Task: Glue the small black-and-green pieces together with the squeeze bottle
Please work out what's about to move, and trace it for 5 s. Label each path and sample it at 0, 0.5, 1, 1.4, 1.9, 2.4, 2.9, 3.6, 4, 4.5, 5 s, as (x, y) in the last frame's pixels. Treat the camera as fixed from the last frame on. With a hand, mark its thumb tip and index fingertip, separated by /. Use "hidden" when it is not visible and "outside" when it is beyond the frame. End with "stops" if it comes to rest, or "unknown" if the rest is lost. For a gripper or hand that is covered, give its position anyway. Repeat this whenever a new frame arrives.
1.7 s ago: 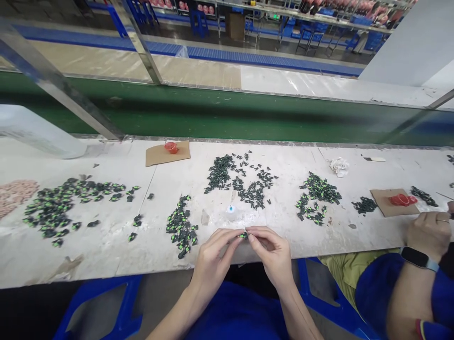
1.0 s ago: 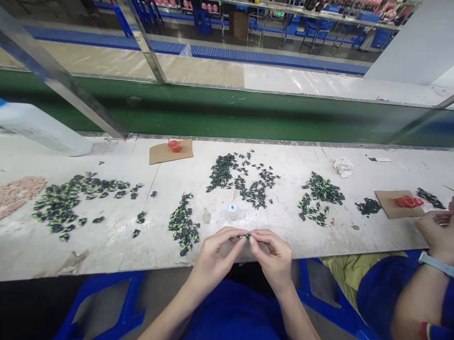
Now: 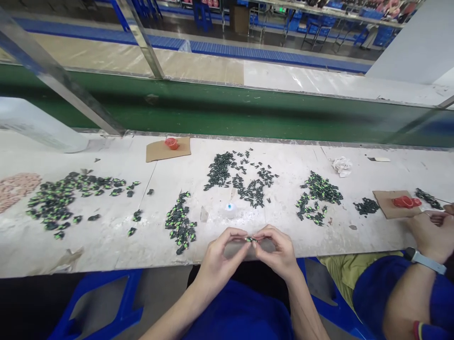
small glue bottle with blue nozzle: (230, 209) (230, 209) (243, 213) (264, 216) (253, 218) (250, 218) (251, 218) (254, 220) (244, 216) stops
black-and-green piece: hidden hidden hidden (229, 222) (229, 222) (230, 222) (229, 222) (229, 222) (229, 222) (230, 224) (236, 231)
small dark piece: hidden hidden hidden hidden hidden hidden hidden hidden hidden (270, 200) (265, 224)
left hand: (249, 245)/(248, 240) (190, 219)/(196, 222) (208, 216)/(213, 219) (227, 224)/(232, 220) (225, 222)/(229, 220) (226, 222)/(229, 220) (225, 221)/(228, 221) (225, 222)/(228, 221) (226, 223)/(230, 220) (225, 222)/(231, 223) (231, 235)/(237, 230)
right hand: (256, 240)/(254, 239) (280, 205)/(288, 198) (235, 216)/(243, 209) (272, 215)/(266, 212) (254, 217)/(255, 223) (253, 216)/(254, 225) (253, 216)/(256, 225) (257, 217)/(257, 223) (241, 225)/(257, 219) (274, 202)/(265, 197) (267, 225)/(260, 221)

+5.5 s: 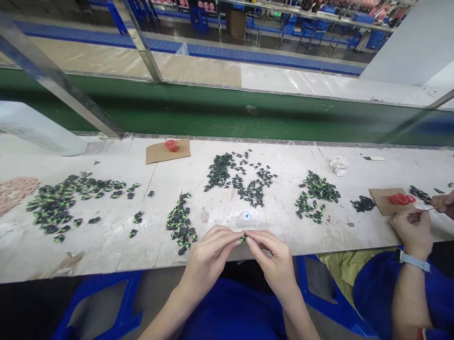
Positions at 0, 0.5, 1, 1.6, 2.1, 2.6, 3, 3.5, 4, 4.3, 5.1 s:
small glue bottle with blue nozzle: (246, 217) (246, 217) (246, 217) (246, 217) (246, 217) (251, 221) (259, 220) (253, 220) stops
left hand: (238, 241)/(249, 236) (241, 241)/(250, 237) (242, 242)/(247, 236) (248, 247)/(253, 238) (186, 208)/(186, 209) (225, 222)/(225, 223) (228, 226)/(229, 222) stops
right hand: (248, 240)/(240, 235) (250, 242)/(244, 240) (252, 244)/(245, 243) (255, 247)/(253, 248) (289, 213)/(294, 203) (245, 226)/(250, 219) (259, 218)/(259, 220) (253, 217)/(254, 224) stops

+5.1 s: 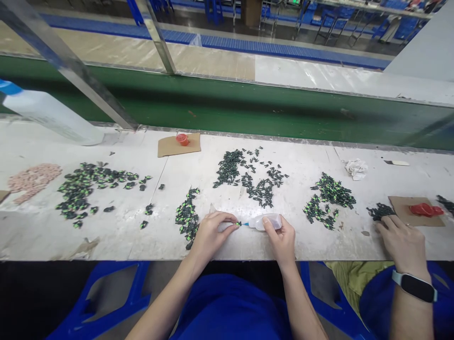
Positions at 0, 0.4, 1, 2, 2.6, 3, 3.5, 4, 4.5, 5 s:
small glue bottle with blue nozzle: (264, 223) (266, 217) (254, 222) (254, 222) (254, 222) (254, 222) (254, 222) (254, 222) (257, 221) (274, 226)
black-and-green piece: (238, 224) (239, 224) (223, 218) (249, 246) (254, 245) (254, 245) (258, 250) hidden hidden hidden
black-and-green piece: hidden hidden hidden hidden hidden hidden hidden hidden (214, 214) (241, 224)
left hand: (236, 225)/(236, 223) (237, 224)/(239, 222) (219, 222)/(221, 219) (245, 246)/(254, 245) (250, 249)/(256, 246) (252, 250)/(256, 246) (255, 255)/(262, 250) (195, 214)/(197, 212) (212, 217)/(217, 215) (238, 227)/(242, 222)
right hand: (264, 219)/(264, 226) (259, 225)/(271, 220) (278, 198)/(277, 196) (254, 245)/(254, 246) (257, 247)/(257, 250) (258, 251)/(258, 245) (260, 253)/(260, 253) (303, 216)/(301, 211) (249, 225)/(253, 216) (272, 228)/(270, 224)

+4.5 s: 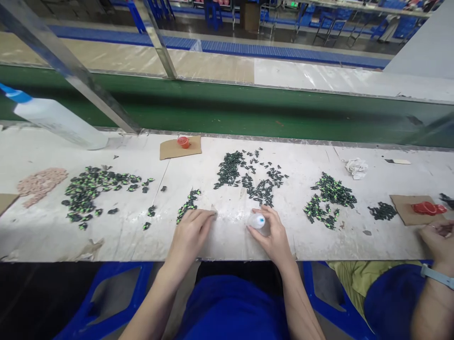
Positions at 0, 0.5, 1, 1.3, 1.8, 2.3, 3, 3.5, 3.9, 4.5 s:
small glue bottle with blue nozzle: (257, 221) (274, 226) (268, 224) (267, 224) (266, 224) (267, 225) (270, 221) (257, 220) stops
black-and-green piece: (215, 214) (242, 225) (242, 224) (242, 224) (242, 225) (242, 225) (242, 224) (231, 222) (225, 224) (227, 224)
small dark piece: hidden hidden hidden hidden hidden hidden hidden hidden (271, 195) (279, 205)
left hand: (213, 217)/(218, 216) (238, 227)/(242, 222) (237, 225)/(241, 222) (238, 225)/(241, 222) (238, 225)/(241, 223) (239, 225)/(241, 223) (239, 226)/(242, 221) (228, 224)/(229, 223) (222, 227)/(226, 222) (223, 229)/(229, 224)
right hand: (249, 226)/(253, 216) (272, 228)/(270, 224) (267, 222)/(265, 227) (266, 222)/(264, 227) (266, 222)/(264, 228) (266, 222)/(264, 228) (263, 226)/(273, 218) (256, 230)/(261, 207) (273, 197)/(266, 197) (281, 207)/(281, 209)

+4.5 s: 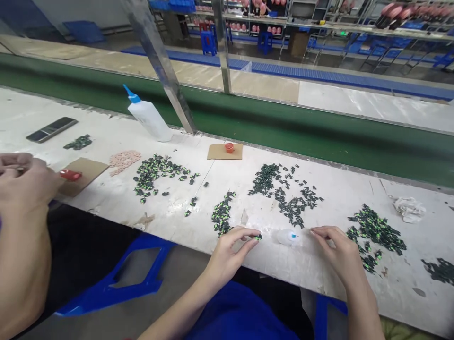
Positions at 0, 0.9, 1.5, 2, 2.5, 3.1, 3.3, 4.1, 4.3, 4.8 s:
small glue bottle with blue nozzle: (288, 237) (288, 237) (288, 237) (288, 237) (288, 237) (288, 237) (288, 237) (289, 241) (294, 246) (305, 246)
black-and-green piece: (259, 236) (285, 261) (283, 256) (288, 268) (294, 274) (296, 273) (304, 269) hidden hidden hidden
black-and-green piece: hidden hidden hidden hidden hidden hidden hidden hidden (240, 217) (266, 240)
left hand: (255, 240)/(261, 236) (281, 263)/(295, 262) (282, 261)/(284, 252) (276, 261)/(288, 255) (283, 269)/(304, 256) (282, 268)/(305, 252) (283, 266)/(298, 244) (228, 215)/(228, 222) (239, 218)/(240, 222) (264, 239)/(264, 238)
right hand: (313, 233)/(312, 235) (288, 260)/(286, 259) (288, 264)/(286, 262) (289, 271)/(291, 267) (292, 274)/(296, 268) (292, 276)/(301, 270) (311, 270)/(320, 264) (280, 247)/(286, 235) (282, 250)/(292, 246) (300, 245)/(298, 243)

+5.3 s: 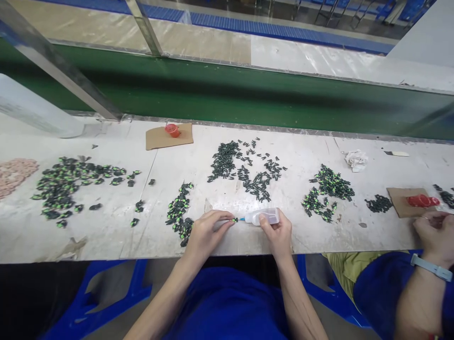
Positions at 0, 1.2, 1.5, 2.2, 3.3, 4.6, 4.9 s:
small glue bottle with blue nozzle: (262, 217) (260, 217) (261, 218) (251, 216) stops
black-and-green piece: (235, 219) (235, 219) (235, 219) (218, 217) (247, 240) (253, 237) (256, 240)
small dark piece: hidden hidden hidden hidden (261, 244) (256, 236) hidden
left hand: (231, 220)/(233, 220) (232, 220)/(233, 220) (232, 220)/(233, 220) (214, 219)/(216, 217) (242, 243)/(248, 238) (249, 243)/(256, 239) (250, 244)/(255, 239)
right hand: (260, 215)/(263, 222) (259, 215)/(263, 223) (260, 215)/(265, 223) (256, 223)/(262, 207) (269, 242)/(263, 230) (258, 242)/(254, 243) (260, 245)/(263, 236)

